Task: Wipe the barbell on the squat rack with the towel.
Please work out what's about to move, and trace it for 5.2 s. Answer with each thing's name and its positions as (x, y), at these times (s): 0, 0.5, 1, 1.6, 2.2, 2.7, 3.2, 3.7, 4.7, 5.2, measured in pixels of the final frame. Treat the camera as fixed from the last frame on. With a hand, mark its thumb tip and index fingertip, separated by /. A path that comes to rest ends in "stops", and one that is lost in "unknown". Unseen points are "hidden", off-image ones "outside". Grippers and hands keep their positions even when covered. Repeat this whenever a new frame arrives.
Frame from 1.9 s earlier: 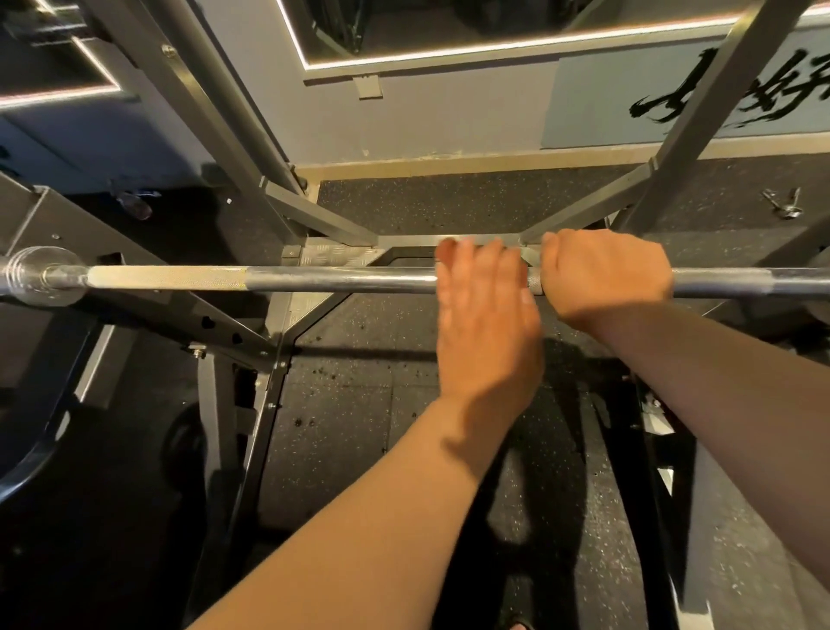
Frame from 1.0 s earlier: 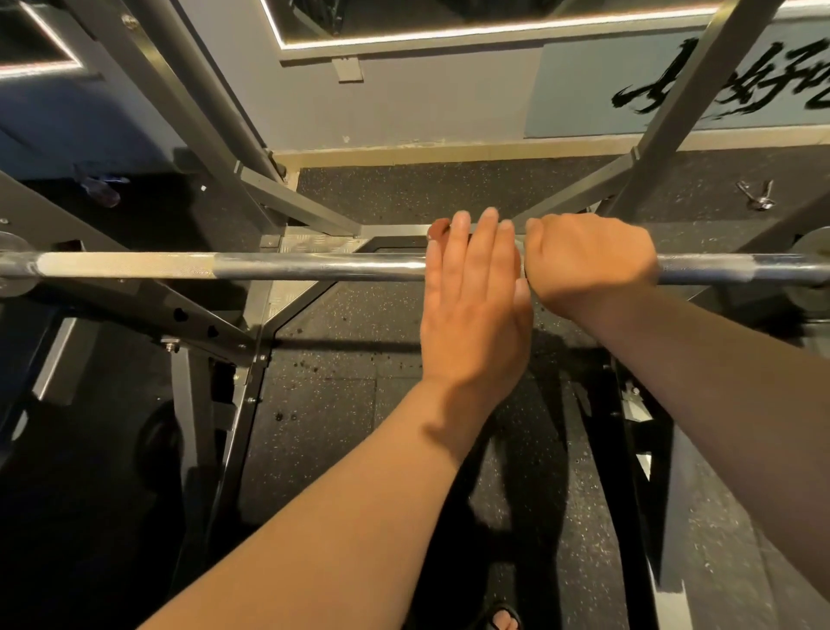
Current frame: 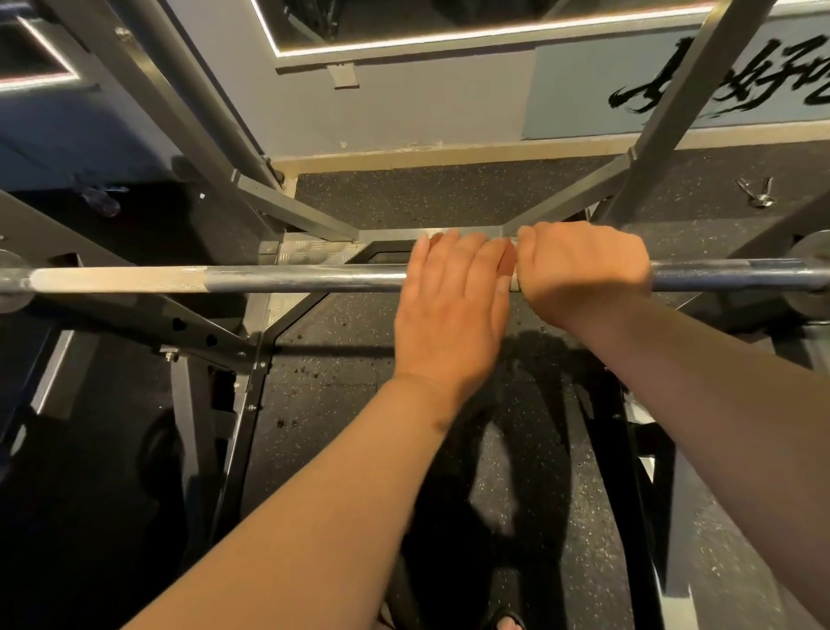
small reddish-orange towel: (471, 252) (451, 254) (408, 256) (295, 258) (253, 256) (248, 255) (241, 254) (238, 259) (254, 260) (231, 260)
left hand: (493, 276)/(489, 247) (468, 261)/(469, 258) (421, 263)/(429, 259) (314, 264)/(324, 256) (274, 272)/(286, 258) (270, 271)/(280, 252) (265, 271)/(271, 247) (254, 271)/(253, 243) (263, 274)/(269, 250) (245, 265)/(258, 255)
right hand: (531, 230)/(538, 253) (536, 240)/(546, 266) (546, 232)/(565, 253) (342, 233)/(371, 236) unknown

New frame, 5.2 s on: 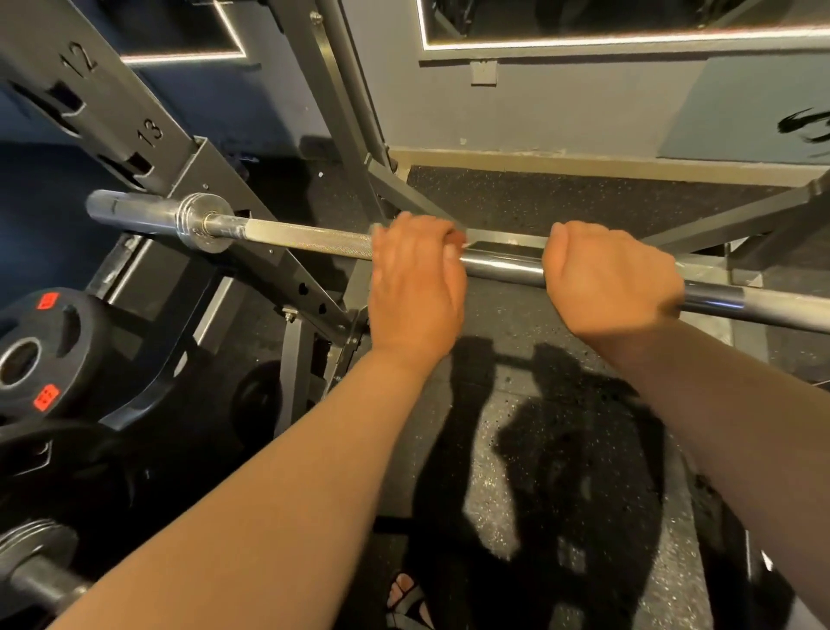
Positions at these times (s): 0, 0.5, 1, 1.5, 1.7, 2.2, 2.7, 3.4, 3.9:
small reddish-orange towel: (434, 238) (398, 234) (367, 228) (336, 223) (341, 222) (305, 219) (328, 221) (274, 213) (260, 213)
left hand: (449, 245)/(456, 237) (400, 250)/(410, 230) (372, 238)/(386, 227) (345, 233)/(354, 217) (370, 231)/(375, 219) (323, 221)/(330, 212) (354, 240)/(362, 219) (280, 212)/(294, 206) (267, 221)/(283, 209)
right hand: (565, 231)/(569, 257) (464, 220)/(488, 236) (470, 220)/(488, 237) (473, 232)/(484, 233) (467, 223)/(484, 239) (464, 220)/(486, 237) (433, 214)/(446, 239) (394, 206)/(415, 227) (398, 208)/(414, 231)

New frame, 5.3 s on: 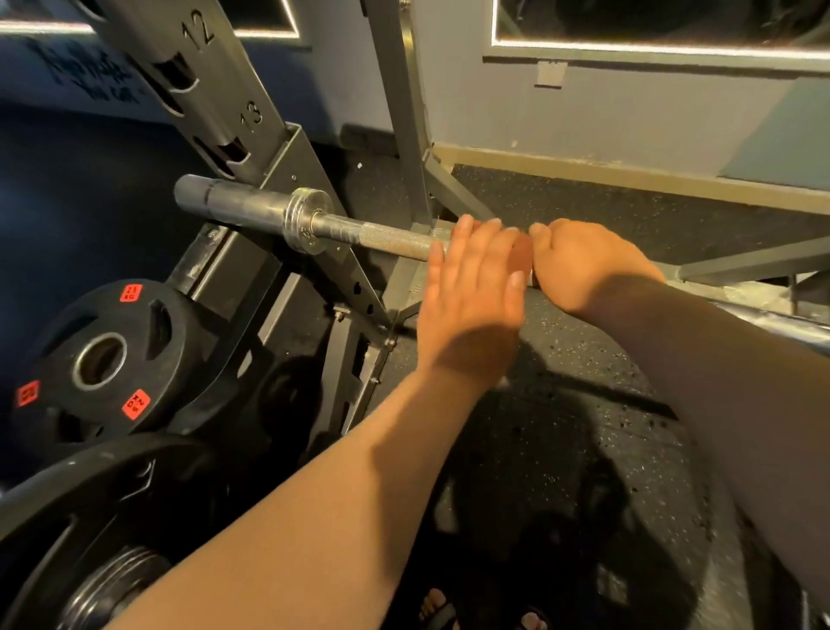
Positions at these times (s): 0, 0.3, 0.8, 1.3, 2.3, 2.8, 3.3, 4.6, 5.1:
small reddish-orange towel: (495, 249) (439, 229) (474, 235) (448, 230) (383, 215) (350, 212) (351, 211) (355, 223) (365, 219)
left hand: (504, 272)/(501, 226) (455, 238)/(455, 219) (499, 259)/(491, 227) (470, 243)/(475, 225) (392, 220)/(409, 221) (369, 223)/(377, 207) (372, 206)/(385, 205) (393, 262)/(351, 230) (365, 231)/(376, 210)
right hand: (536, 223)/(540, 256) (540, 210)/(541, 246) (538, 210)/(542, 246) (538, 227)/(542, 248) (465, 235)/(458, 204) (462, 232)/(466, 227) (453, 235)/(464, 232) (454, 220)/(467, 236) (457, 220)/(471, 243)

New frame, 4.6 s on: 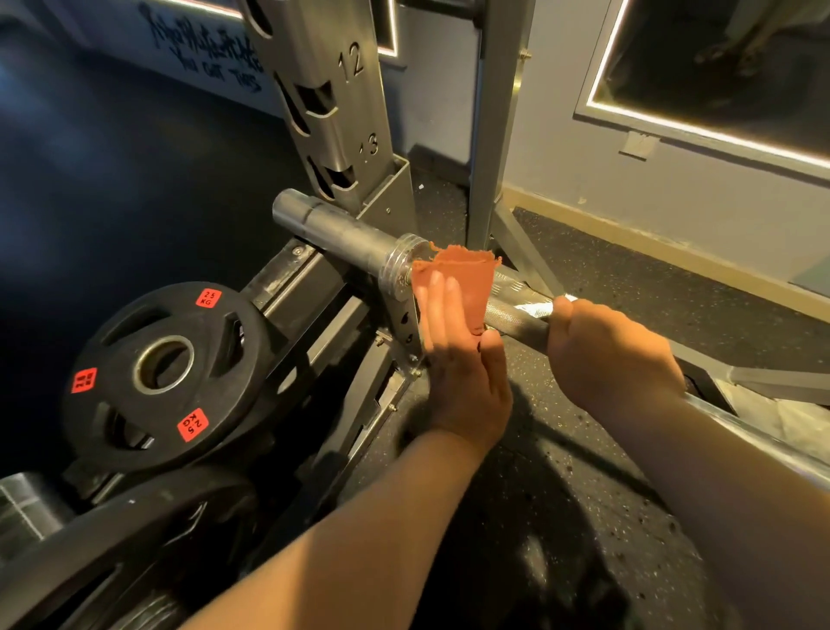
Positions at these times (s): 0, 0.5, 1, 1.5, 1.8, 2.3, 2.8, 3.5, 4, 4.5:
small reddish-orange towel: (456, 283) (467, 281) (453, 272) (453, 273) (500, 297) (468, 281) (472, 280) (461, 288) (474, 291) (487, 293)
left hand: (486, 333)/(450, 289) (466, 294)/(481, 275) (446, 294)/(449, 257) (454, 298)/(454, 255) (483, 322)/(498, 280) (461, 305)/(466, 262) (464, 304)/(463, 259) (470, 334)/(454, 286) unknown
right hand: (563, 305)/(566, 320) (566, 306)/(570, 329) (562, 317)/(567, 322) (571, 319)/(571, 323) (576, 321)/(581, 328) (579, 303)/(566, 314) (577, 278)/(567, 312) (592, 286)/(583, 291) (584, 296)/(580, 306) (581, 301)/(581, 312)

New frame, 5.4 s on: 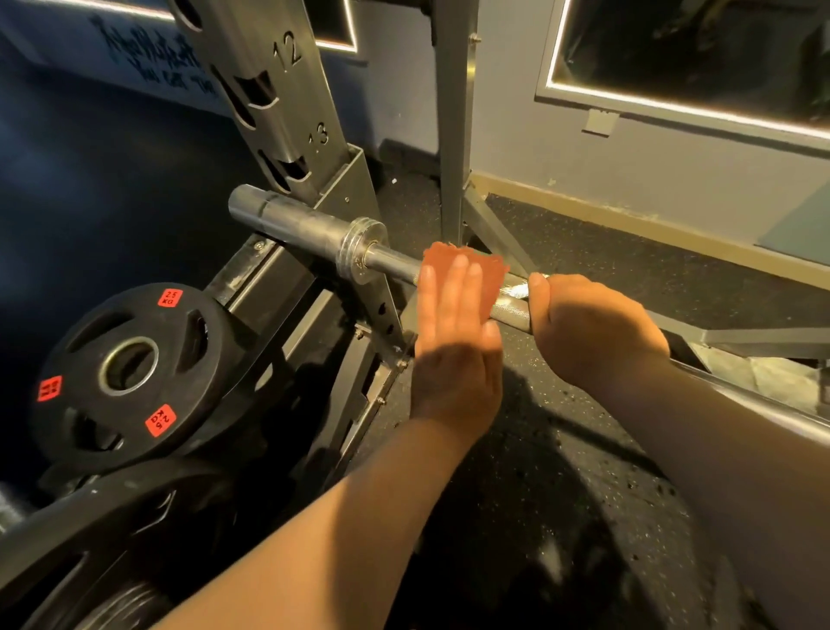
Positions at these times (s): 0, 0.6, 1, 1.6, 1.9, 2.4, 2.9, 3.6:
small reddish-orange towel: (463, 279) (485, 284) (489, 279) (523, 296) (538, 301) (538, 304) (524, 291) (538, 295)
left hand: (480, 321)/(480, 275) (502, 336)/(500, 299) (501, 276)/(506, 282) (536, 314)/(541, 298) (563, 338)/(568, 295) (558, 331)/(554, 311) (545, 314)/(557, 303) (544, 311)/(552, 295)
right hand: (541, 295)/(538, 277) (557, 289)/(557, 303) (538, 275)/(544, 307) (588, 288)/(588, 315) (584, 291)/(577, 318) (578, 291)/(575, 314) (591, 287)/(577, 299) (628, 282)/(622, 311)

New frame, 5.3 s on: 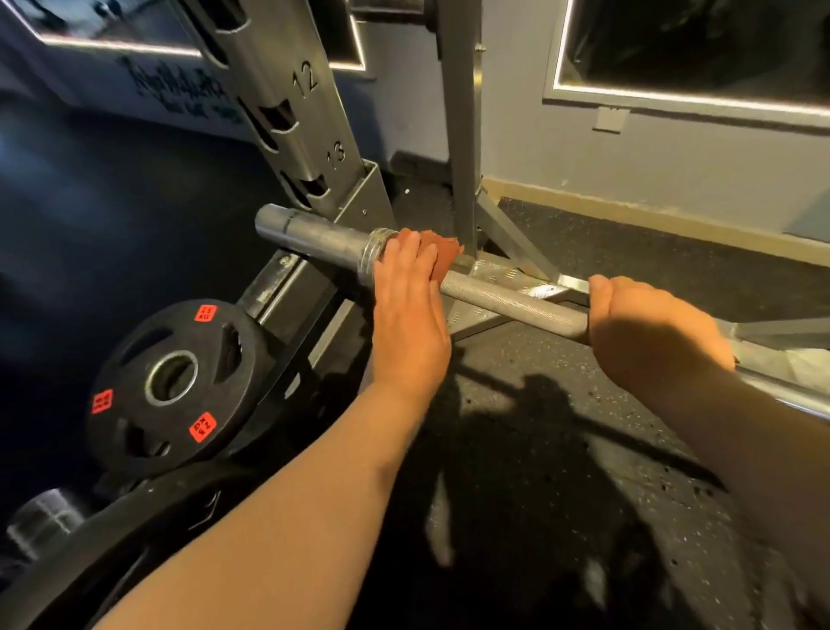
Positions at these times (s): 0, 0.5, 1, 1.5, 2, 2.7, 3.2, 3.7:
small reddish-orange towel: hidden (423, 260) (458, 274) (469, 272) (483, 271) (549, 291) (555, 282) (654, 322)

